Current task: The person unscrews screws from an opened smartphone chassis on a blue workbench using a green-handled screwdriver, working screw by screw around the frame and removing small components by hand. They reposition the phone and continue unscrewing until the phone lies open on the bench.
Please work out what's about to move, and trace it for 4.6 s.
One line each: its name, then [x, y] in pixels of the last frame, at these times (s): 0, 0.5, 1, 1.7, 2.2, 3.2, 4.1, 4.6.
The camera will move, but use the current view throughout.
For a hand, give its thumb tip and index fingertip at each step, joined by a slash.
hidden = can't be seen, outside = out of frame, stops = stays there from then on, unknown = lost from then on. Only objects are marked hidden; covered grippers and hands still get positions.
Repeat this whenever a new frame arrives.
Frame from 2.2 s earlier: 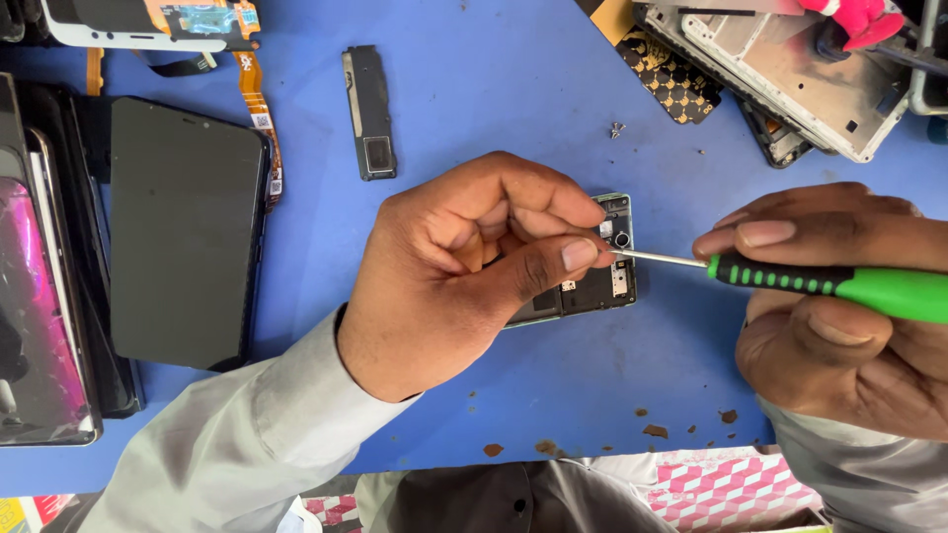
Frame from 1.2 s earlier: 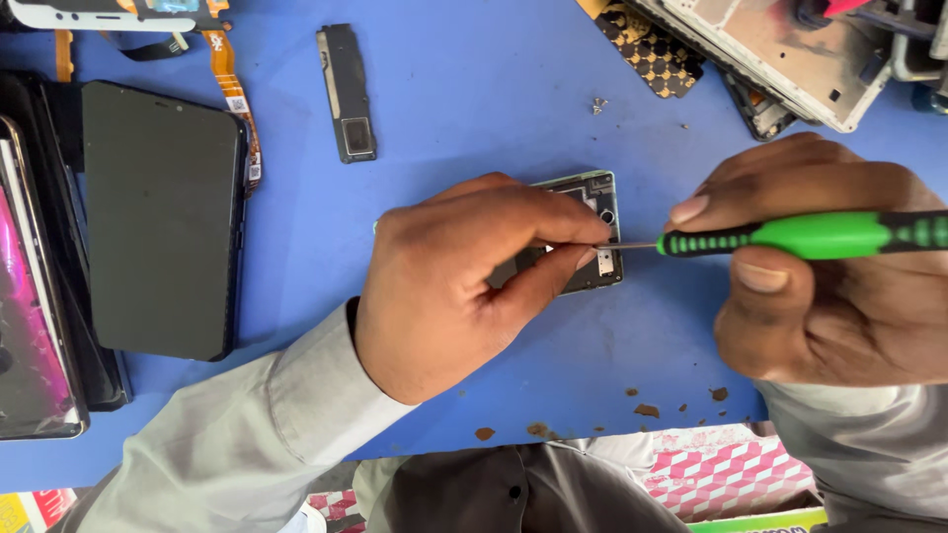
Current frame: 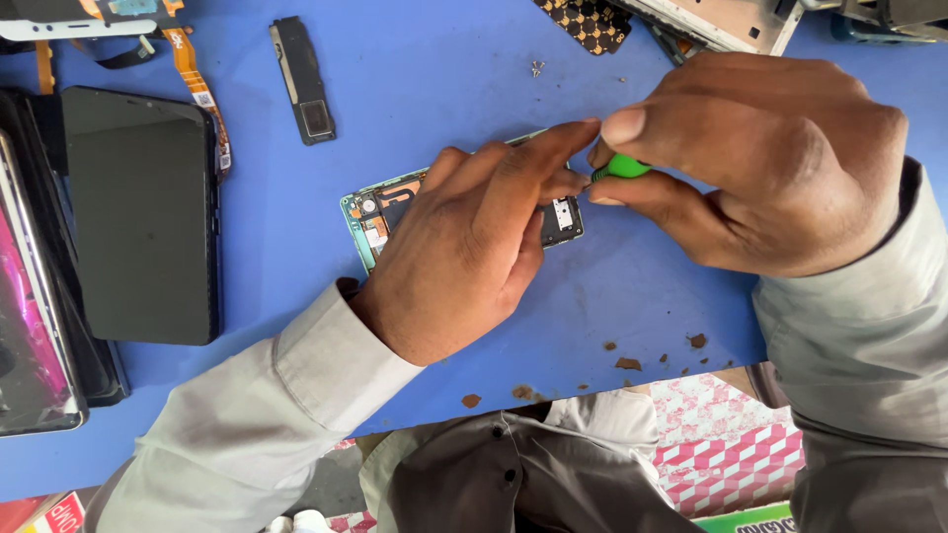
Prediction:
green-handled screwdriver: [622, 166] [632, 148] [628, 157] [620, 172] [614, 176] [599, 190] [608, 172] [603, 192]
left hand: [531, 219]/[581, 117] [522, 219]/[570, 125] [520, 237]/[585, 133] [523, 237]/[586, 133] [423, 126]/[406, 55] [347, 85]/[320, 45] [363, 80]/[323, 62] [428, 115]/[409, 97]
right hand: [581, 199]/[629, 114] [603, 192]/[635, 100] [606, 196]/[630, 113] [587, 199]/[623, 150] [606, 197]/[609, 135] [606, 205]/[579, 143] [592, 212]/[602, 118] [608, 239]/[591, 166]

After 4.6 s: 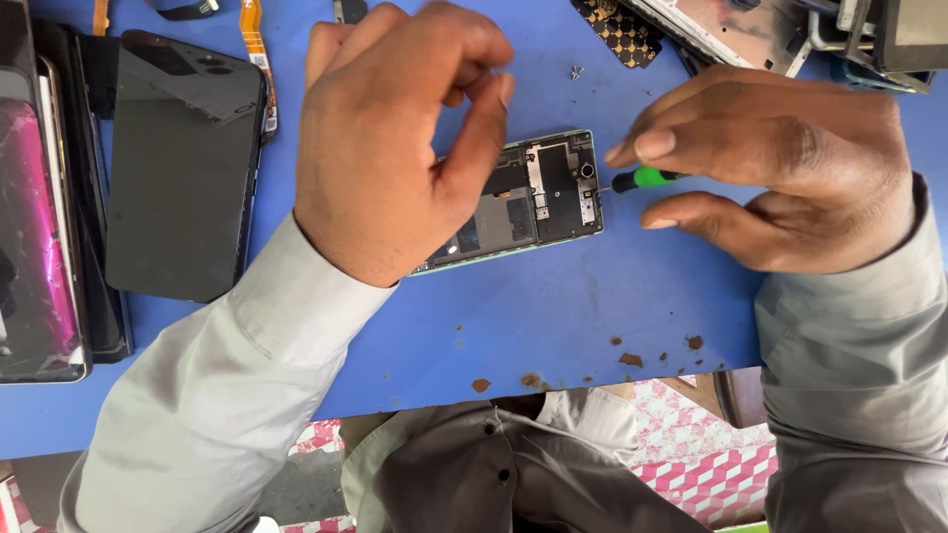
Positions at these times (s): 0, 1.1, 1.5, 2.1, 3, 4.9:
green-handled screwdriver: [649, 176] [641, 181] [647, 172] [642, 189] [643, 181] [599, 183]
left hand: [496, 91]/[490, 69] [542, 258]/[564, 139] [544, 260]/[570, 129] stops
right hand: [642, 224]/[649, 147] [631, 196]/[638, 142] [610, 204]/[636, 118] [630, 214]/[646, 164] [632, 208]/[639, 154] [578, 247]/[559, 138]

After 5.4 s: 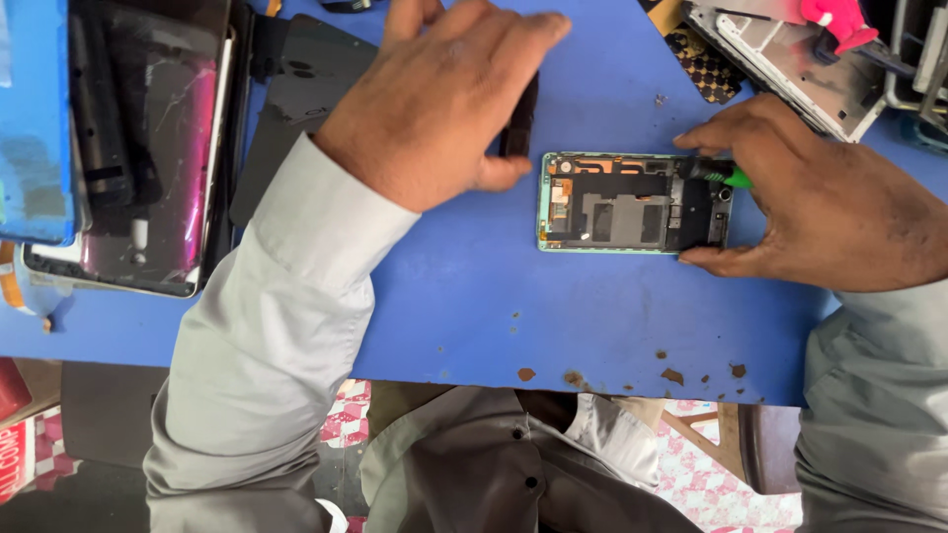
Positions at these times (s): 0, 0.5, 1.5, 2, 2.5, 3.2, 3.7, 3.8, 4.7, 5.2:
green-handled screwdriver: [726, 175] [833, 132] [658, 198] [664, 188] [662, 187] [662, 188] [714, 215] [868, 177] [692, 205] [643, 229]
black loudspeaker module: [520, 118] [562, 215] hidden hidden hidden [581, 194] [578, 191] [576, 192] [570, 199] [568, 195]
left hand: [520, 168]/[558, 11] [541, 246]/[619, 107] [549, 265]/[621, 106] [557, 250]/[633, 113] [557, 252]/[567, 176] [568, 225]/[562, 182] [569, 214]/[583, 168] [567, 214]/[577, 170] [544, 172]/[548, 181] [544, 185]/[544, 183]
right hand: [686, 264]/[686, 135] [772, 126]/[798, 99] [644, 265]/[642, 165] [650, 255]/[655, 155] [652, 257]/[668, 163] [645, 265]/[676, 162] [678, 198]/[702, 145] [733, 169]/[767, 112] [690, 233]/[612, 213] [597, 232]/[576, 235]

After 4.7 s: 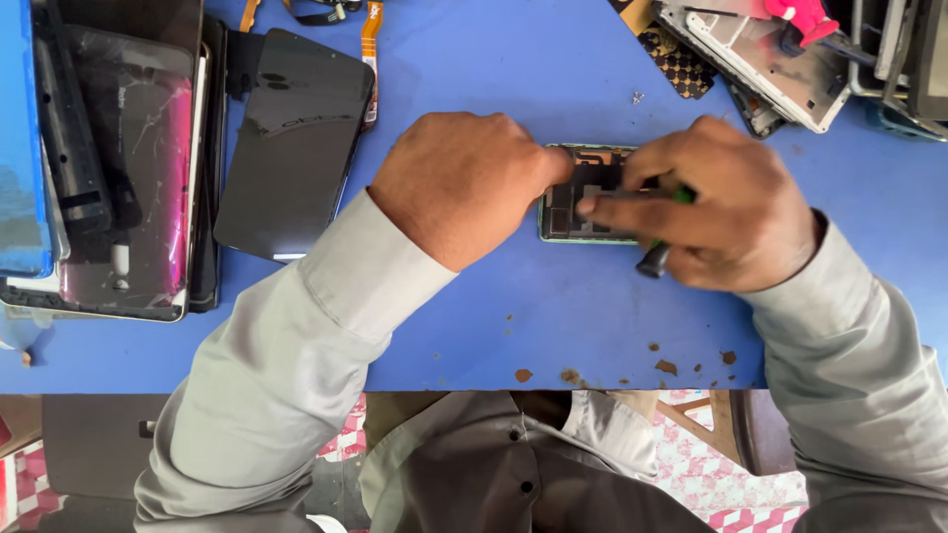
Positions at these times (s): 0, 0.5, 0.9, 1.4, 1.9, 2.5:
green-handled screwdriver: [678, 200] [632, 226] [624, 229] [650, 212] [639, 221] [827, 146]
opened smartphone chassis with mint-green rim: [625, 194] [630, 194] [632, 194] [632, 191] [635, 192] [651, 194]
black loudspeaker module: [560, 200] [558, 196] [557, 198] [562, 191] [563, 191] [593, 189]
left hand: [533, 175]/[536, 183] [533, 187]/[533, 184] [532, 182]/[530, 186] [533, 178]/[525, 179] [555, 173]/[535, 179] [646, 397]/[623, 360]
right hand: [678, 227]/[601, 211] [588, 231]/[567, 235] [569, 232]/[579, 242] [611, 222]/[570, 223] [599, 229]/[576, 229] [825, 101]/[805, 54]

